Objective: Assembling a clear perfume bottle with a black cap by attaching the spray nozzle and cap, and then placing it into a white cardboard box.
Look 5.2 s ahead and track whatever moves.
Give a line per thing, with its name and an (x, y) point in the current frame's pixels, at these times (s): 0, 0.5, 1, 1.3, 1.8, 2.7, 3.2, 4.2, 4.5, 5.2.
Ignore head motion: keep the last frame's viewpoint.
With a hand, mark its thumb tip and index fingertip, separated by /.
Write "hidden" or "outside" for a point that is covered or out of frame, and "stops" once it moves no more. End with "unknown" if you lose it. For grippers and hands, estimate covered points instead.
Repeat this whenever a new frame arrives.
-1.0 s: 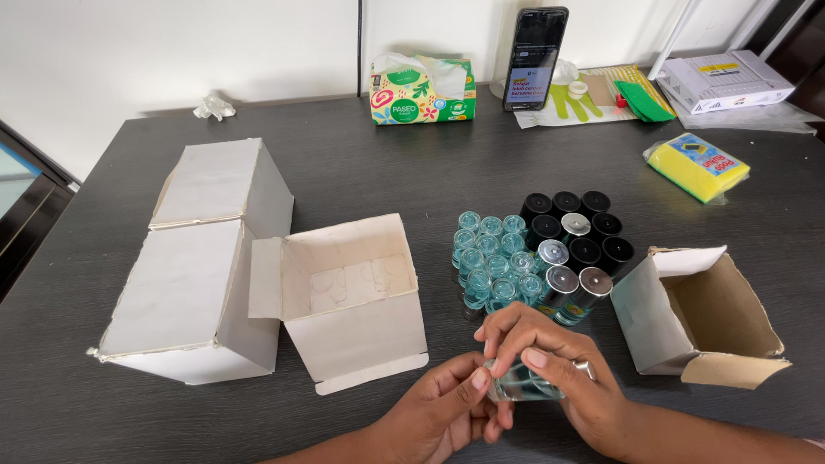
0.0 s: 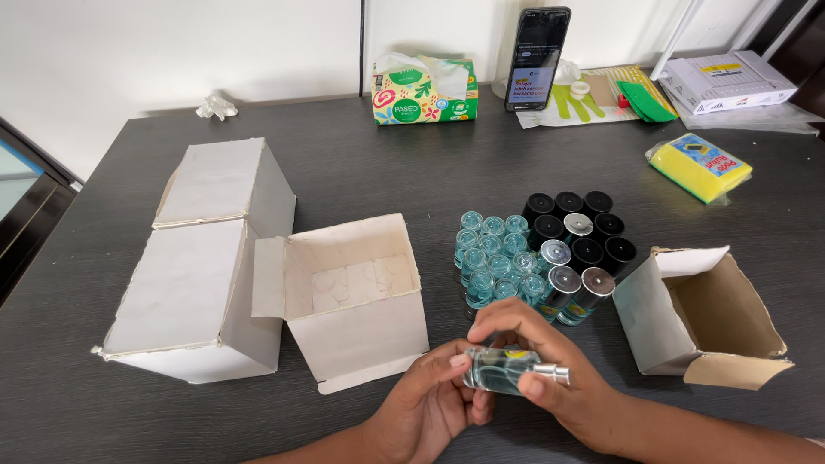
clear glass perfume bottle with silver spray nozzle: (505, 371) (478, 368) (481, 382) (481, 376) (481, 375) (477, 371) (477, 380) (505, 362) (509, 364) (528, 418)
black perfume cap: hidden hidden hidden hidden hidden (514, 411) (537, 399) (563, 341) (556, 338) (550, 370)
left hand: (469, 355)/(483, 369) (446, 348)/(484, 362) (446, 356)/(481, 376) (449, 352)/(470, 377) (450, 352)/(475, 375) (449, 350)/(473, 368) (446, 354)/(471, 376) (464, 365)/(485, 371) (470, 371)/(497, 376) (504, 441)/(521, 422)
right hand: (526, 375)/(475, 345) (522, 388)/(475, 330) (504, 381)/(463, 340) (502, 388)/(488, 364) (483, 404)/(485, 383) (499, 421)/(481, 384) (507, 395)/(490, 367) (582, 364)/(552, 308) (580, 361)/(537, 301) (581, 381)/(518, 333)

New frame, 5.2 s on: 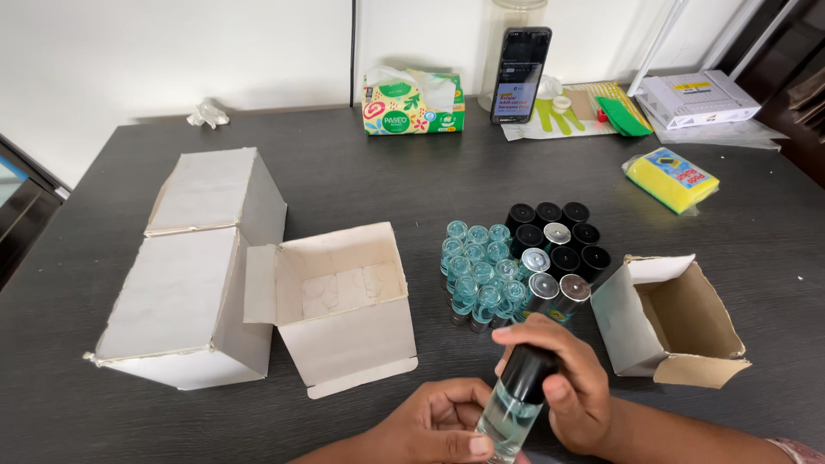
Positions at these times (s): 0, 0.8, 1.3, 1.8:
clear glass perfume bottle with silver spray nozzle: (508, 418) (405, 315) (341, 268) (386, 299)
black perfume cap: (528, 372) (363, 284) (339, 238) (385, 275)
left hand: (487, 441)/(503, 422) (425, 352)/(422, 305) (364, 273)/(349, 259) (394, 311)/(380, 293)
right hand: (555, 381)/(499, 338) (609, 451)/(530, 341) (589, 459)/(517, 363) (559, 453)/(499, 364)

